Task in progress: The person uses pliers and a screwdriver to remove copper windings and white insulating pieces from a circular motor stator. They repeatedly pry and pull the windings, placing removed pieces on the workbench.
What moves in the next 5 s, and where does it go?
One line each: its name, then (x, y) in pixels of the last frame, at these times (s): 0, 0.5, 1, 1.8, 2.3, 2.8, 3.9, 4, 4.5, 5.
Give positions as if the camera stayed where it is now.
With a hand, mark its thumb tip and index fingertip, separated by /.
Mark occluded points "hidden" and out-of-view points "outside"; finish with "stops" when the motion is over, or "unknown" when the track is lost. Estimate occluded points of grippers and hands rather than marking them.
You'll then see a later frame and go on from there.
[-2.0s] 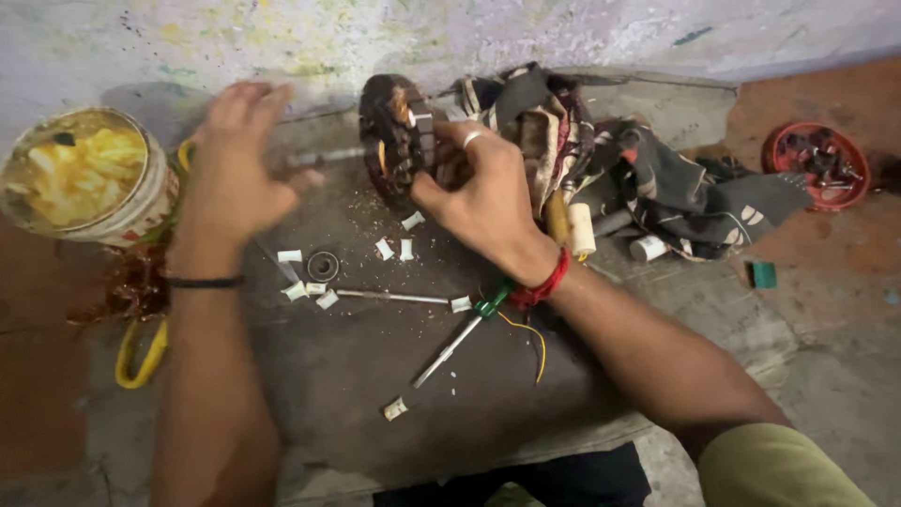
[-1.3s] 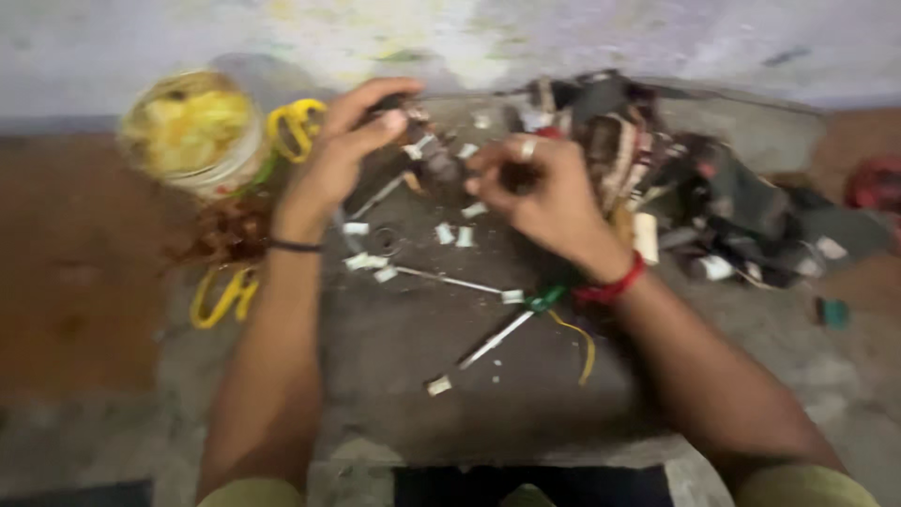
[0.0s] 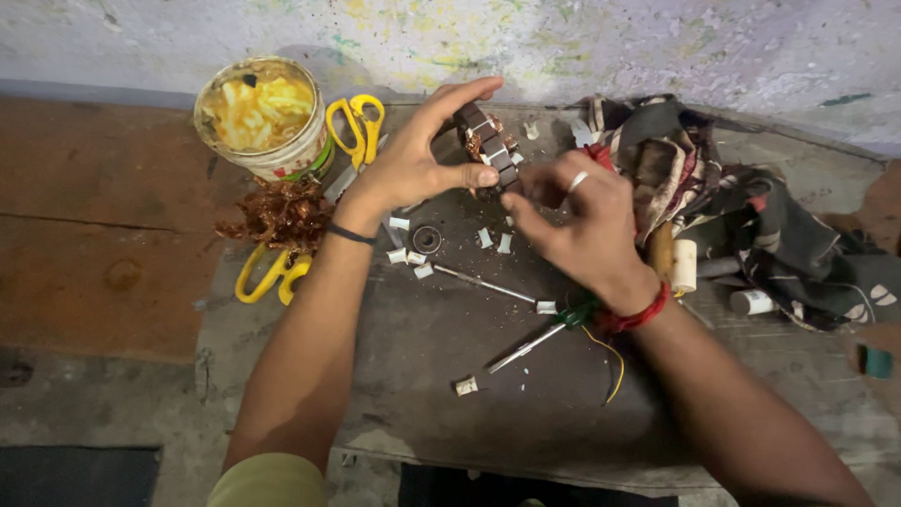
circular motor stator with shaft: (487, 149) (492, 139) (482, 142) (506, 135) (505, 160) (497, 176) stops
dark patterned cloth rag: (707, 197) (707, 197) (707, 197) (707, 197) (707, 197) (707, 197) (745, 154) (744, 153) (764, 130) (888, 103)
left hand: (498, 188)/(502, 82) (506, 174)/(489, 78) (484, 151)/(476, 70) (517, 137)/(499, 105) (518, 187)/(525, 140) (486, 218)/(500, 153) (410, 74)/(429, 87) (415, 92)/(425, 54) (362, 56)/(431, 13) (369, 55)/(452, 5)
right hand: (514, 195)/(529, 186) (522, 167)/(530, 163) (516, 198)/(528, 181) (535, 169)/(558, 138) (541, 182)/(558, 154) (524, 204)/(527, 170) (842, 74)/(863, 79) (831, 79)/(847, 74) (862, 78)/(877, 59) outside

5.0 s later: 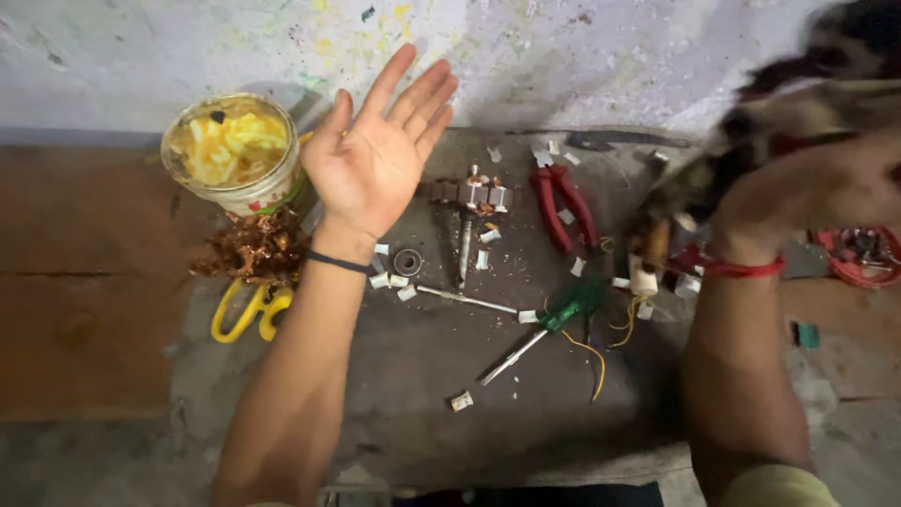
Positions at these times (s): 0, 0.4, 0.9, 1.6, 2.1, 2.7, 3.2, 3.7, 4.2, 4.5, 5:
dark patterned cloth rag: (781, 120) (618, 112) (528, 229) (527, 159) (451, 128) (413, 240) (518, 119) (521, 139) (569, 167) (595, 182) (658, 202)
left hand: (338, 90)/(412, 45) (345, 92)/(459, 71) (427, 168)/(519, 143) (409, 157)/(406, 101) (344, 101)/(456, 72) (268, 66)/(400, 18) (310, 94)/(480, 75) (324, 88)/(480, 66) (406, 107)/(433, 120) (456, 151)/(461, 116) (476, 157)/(478, 144)
right hand: (833, 97)/(836, 89) (616, 60)/(611, 26) (483, 116)/(497, 153) (347, 233)/(391, 94) (458, 155)/(426, 115) (440, 223)/(411, 213) (536, 64)/(513, 31) (488, 90)/(490, 71) unknown

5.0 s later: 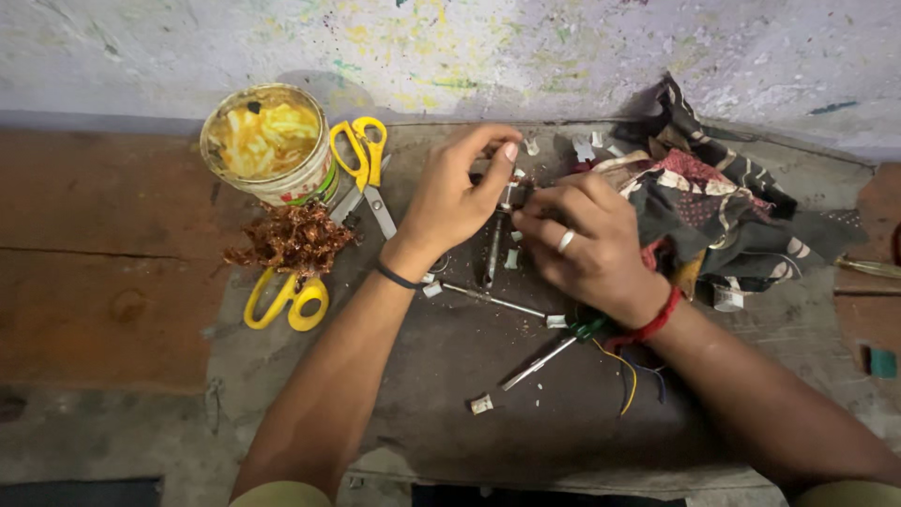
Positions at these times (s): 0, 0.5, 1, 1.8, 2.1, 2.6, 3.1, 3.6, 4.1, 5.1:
circular motor stator with shaft: (507, 190) (510, 196) (517, 195) (519, 197) (522, 197) (521, 179) (565, 149) (494, 169) (481, 176) (489, 173)
green-handled screwdriver: (572, 338) (572, 338) (572, 338) (572, 338) (572, 338) (572, 338) (572, 338) (572, 338) (573, 340) (597, 199)
left hand: (512, 149)/(515, 135) (518, 179)/(527, 143) (521, 205)/(540, 148) (529, 207)/(543, 154) (528, 207)/(542, 154) (517, 185)/(503, 136) (529, 188)/(514, 124) (473, 118)/(475, 126) (488, 131)/(468, 143) (490, 139)/(484, 135)
right hand: (533, 233)/(519, 220) (555, 218)/(553, 183) (543, 219)/(558, 190) (548, 223)/(567, 192) (546, 226)/(567, 192) (542, 219)/(561, 170) (601, 141)/(608, 164) (552, 187)/(539, 195) (598, 344)/(595, 329) (593, 213)/(585, 197)

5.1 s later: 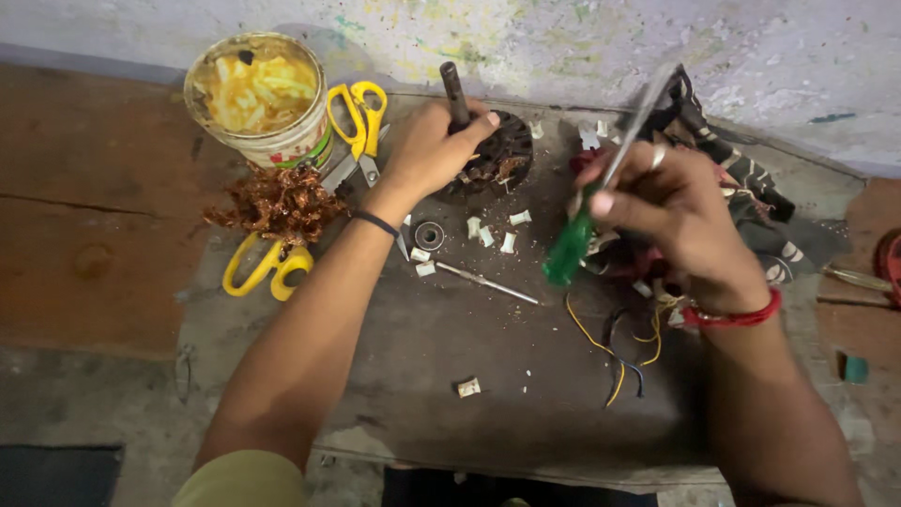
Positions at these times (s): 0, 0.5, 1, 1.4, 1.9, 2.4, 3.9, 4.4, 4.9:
circular motor stator with shaft: (487, 155) (485, 155) (479, 160) (475, 159) (475, 158) (483, 157) (484, 161) (496, 178) (486, 162)
green-handled screwdriver: (602, 186) (617, 143) (640, 132) (587, 150) (546, 188) (582, 150) (568, 115) (547, 133) (589, 109)
left hand: (492, 120)/(485, 115) (478, 131)/(488, 112) (473, 140)/(483, 111) (496, 169)/(466, 70) (487, 137)/(474, 96) (479, 143)/(487, 112) (474, 136)/(484, 117) (485, 136)/(491, 123) (478, 126)/(492, 116)
right hand: (593, 203)/(585, 187) (590, 159)/(595, 135) (603, 145)/(614, 129) (560, 170)/(575, 146) (572, 225)/(535, 207) (599, 151)/(616, 122) (592, 100)/(682, 38) (559, 120)/(626, 58) (624, 81)/(749, 31)

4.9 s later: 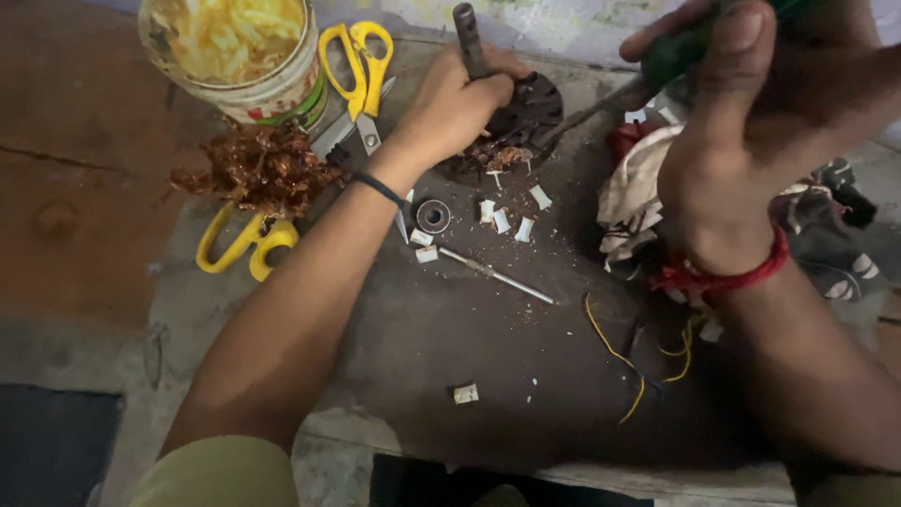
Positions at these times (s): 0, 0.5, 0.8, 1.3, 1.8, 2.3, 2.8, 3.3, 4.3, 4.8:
green-handled screwdriver: (648, 73) (617, 90) (601, 92) (593, 103) (596, 101) (590, 105) (603, 96) (570, 122) (601, 105) (595, 100)
right hand: (692, 37)/outside (668, 67)/(842, 7) (653, 72)/(819, 11) (642, 80)/(796, 19) (637, 82)/(787, 20) (632, 74)/(786, 2) (635, 86)/(749, 19) (604, 83)/(671, 28) (636, 89)/(716, 32) (642, 89)/(732, 31)

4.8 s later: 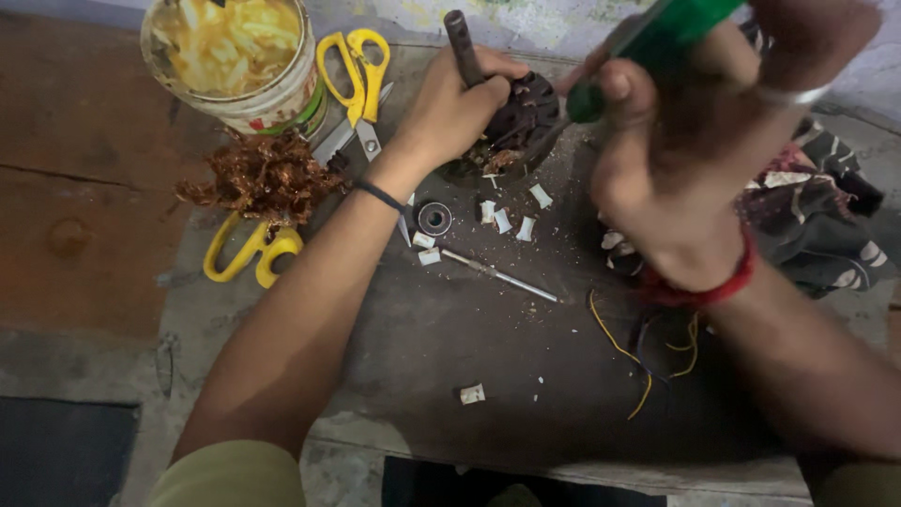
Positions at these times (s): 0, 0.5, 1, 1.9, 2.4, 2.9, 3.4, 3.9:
green-handled screwdriver: (591, 96) (547, 116) (593, 91) (589, 93) (586, 92) (566, 82) (532, 57) (489, 66)
left hand: (497, 83)/(515, 72) (499, 85)/(514, 73) (497, 84)/(513, 72) (496, 82)/(512, 73) (495, 85)/(514, 73) (494, 83)/(516, 67) (486, 51)/(496, 5) (481, 110)/(477, 80)
right hand: (637, 83)/(725, 22) (571, 64)/outside (640, 70)/outside (627, 59)/outside (615, 64)/(698, 2) (582, 53)/outside (560, 18)/outside (509, 59)/outside

